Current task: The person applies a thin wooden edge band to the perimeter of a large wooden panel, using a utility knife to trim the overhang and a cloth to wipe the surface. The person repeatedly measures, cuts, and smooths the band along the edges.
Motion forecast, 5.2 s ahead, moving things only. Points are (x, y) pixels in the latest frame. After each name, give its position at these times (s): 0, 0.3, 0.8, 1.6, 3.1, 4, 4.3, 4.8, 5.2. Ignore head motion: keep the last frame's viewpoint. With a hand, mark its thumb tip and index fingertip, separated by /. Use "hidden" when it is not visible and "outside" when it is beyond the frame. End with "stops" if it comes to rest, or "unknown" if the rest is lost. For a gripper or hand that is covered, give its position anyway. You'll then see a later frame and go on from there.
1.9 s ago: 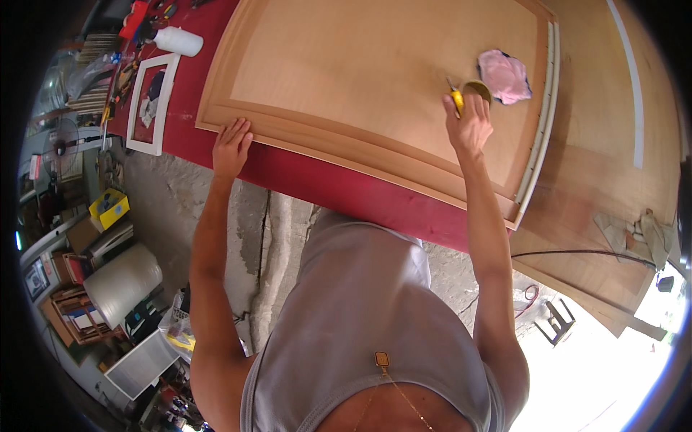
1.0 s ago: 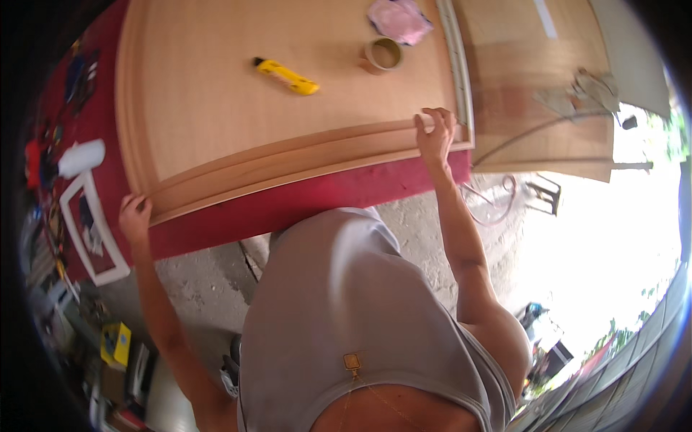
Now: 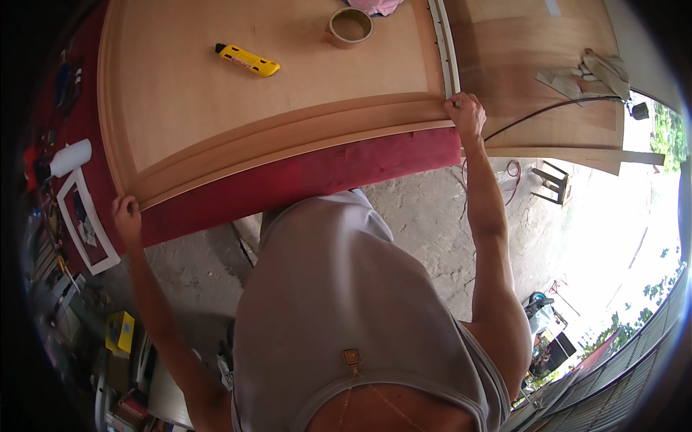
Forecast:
yellow utility knife: (248, 59) (248, 59) (248, 59) (248, 59) (245, 45) (173, 185) (153, 215) (146, 219) (145, 216)
long brown edge band strip: (283, 135) (287, 133) (284, 132) (299, 124) (223, 154) (201, 161) (180, 170) stops
left hand: (132, 201)/(129, 197) (146, 193)/(143, 190) (227, 154)/(223, 156) (365, 133)/(359, 118) (136, 194)/(131, 188) (142, 193)/(132, 176) (138, 195)/(125, 175) (141, 190)/(128, 173) (146, 198)/(129, 170)
right hand: (452, 101)/(454, 99) (449, 108)/(452, 104) (435, 113)/(434, 110) (374, 122)/(371, 119) (260, 53)/(257, 35) (172, 174)/(184, 178) (154, 215)/(159, 198) (151, 222)/(151, 204) (150, 222)/(152, 207)

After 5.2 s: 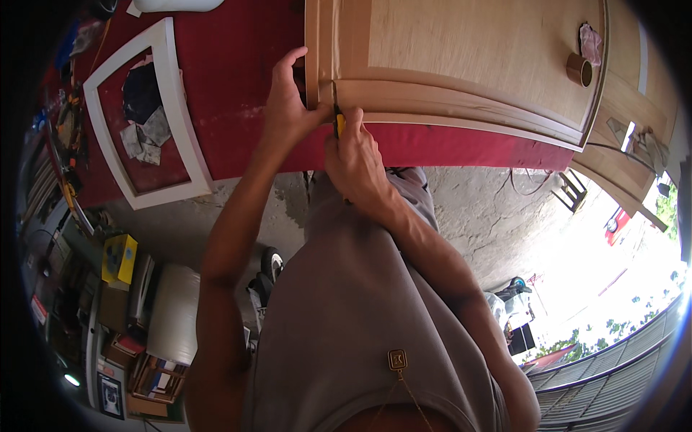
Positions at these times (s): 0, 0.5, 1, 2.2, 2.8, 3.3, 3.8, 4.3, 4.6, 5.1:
yellow utility knife: (341, 130) (340, 143) (418, 154) (573, 158) (575, 150) (574, 160) (582, 84) (587, 91) stops
pink cloth: (589, 43) (589, 43) (589, 43) (589, 43) (589, 43) (589, 43) (589, 43) (590, 41) (609, 116) (551, 138)
long brown edge band strip: (470, 106) (467, 107) (469, 111) (474, 98) (531, 115) (522, 112) (498, 104) (470, 95) (468, 91) (477, 100)
left hand: (327, 101)/(302, 50) (325, 98)/(302, 43) (320, 95)/(303, 35) (309, 85)/(312, 60) (534, 117)/(537, 108) (534, 120)/(537, 114) (523, 117)/(524, 115) (502, 108)/(503, 104) (476, 102)/(474, 89) (496, 127)/(495, 114)
right hand: (336, 138)/(348, 118) (335, 153)/(347, 135) (407, 143)/(422, 122) (571, 150)/(572, 146) (572, 143)/(573, 138) (572, 154)/(571, 146) (576, 88)/(581, 72) (576, 33)/(582, 29) (590, 99)/(595, 91) (525, 127)/(527, 118)

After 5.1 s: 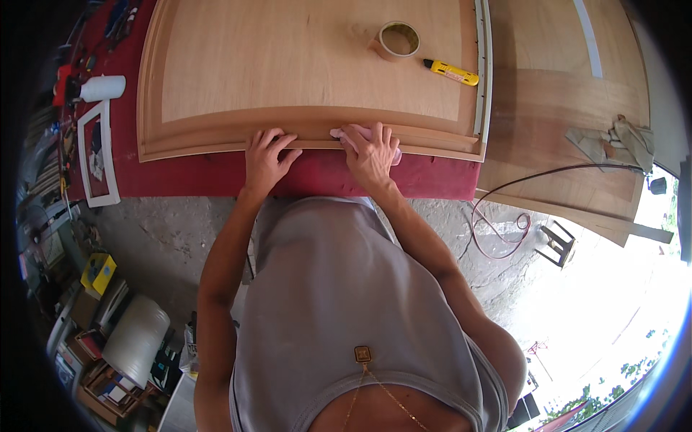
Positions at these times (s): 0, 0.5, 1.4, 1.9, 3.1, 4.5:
pink cloth: (365, 140) (413, 146) (341, 141) (208, 140) (432, 145) (178, 133)
left hand: (300, 150)/(292, 137) (300, 147)/(292, 134) (150, 155)/(147, 152) (161, 156)/(157, 149) (179, 145)/(174, 134) (156, 150)/(147, 146)
right hand: (341, 141)/(343, 130) (388, 141)/(387, 128) (327, 135)/(336, 126) (197, 147)/(203, 136) (415, 138)/(416, 126) (172, 145)/(174, 138)

